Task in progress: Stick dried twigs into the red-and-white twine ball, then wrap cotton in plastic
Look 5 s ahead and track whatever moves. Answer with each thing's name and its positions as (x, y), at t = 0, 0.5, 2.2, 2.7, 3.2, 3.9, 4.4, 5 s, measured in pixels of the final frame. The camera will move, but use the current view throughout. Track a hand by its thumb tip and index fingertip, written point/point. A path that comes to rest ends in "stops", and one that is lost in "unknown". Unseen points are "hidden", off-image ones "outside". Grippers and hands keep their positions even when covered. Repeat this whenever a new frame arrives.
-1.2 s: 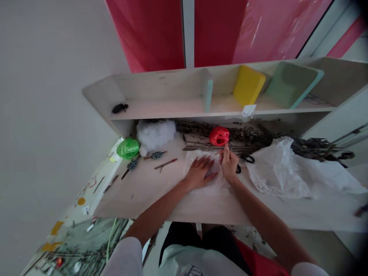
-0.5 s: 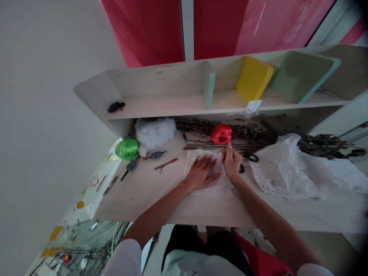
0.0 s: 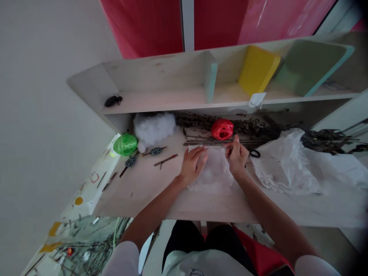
right hand: (237, 138)/(226, 149) (280, 134)/(256, 140) (260, 128)/(266, 125) (255, 127)/(257, 125) unknown

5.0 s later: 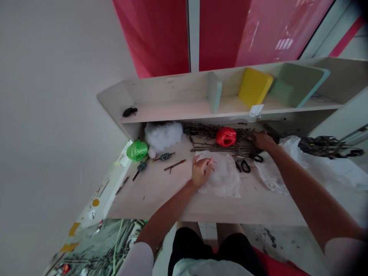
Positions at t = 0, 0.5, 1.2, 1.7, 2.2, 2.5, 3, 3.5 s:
left hand: (211, 162)/(214, 168) (211, 162)/(215, 166) (211, 162)/(214, 165) (211, 161)/(214, 167) (211, 161)/(214, 166) (211, 160)/(214, 165) (211, 160)/(214, 164) (214, 156)/(216, 160)
right hand: (246, 137)/(252, 135) (251, 136)/(256, 137) (250, 136)/(254, 136) (250, 137)/(254, 138) (251, 134)/(256, 136) (253, 135)/(256, 135) (253, 137)/(255, 139) (253, 130)/(256, 128)

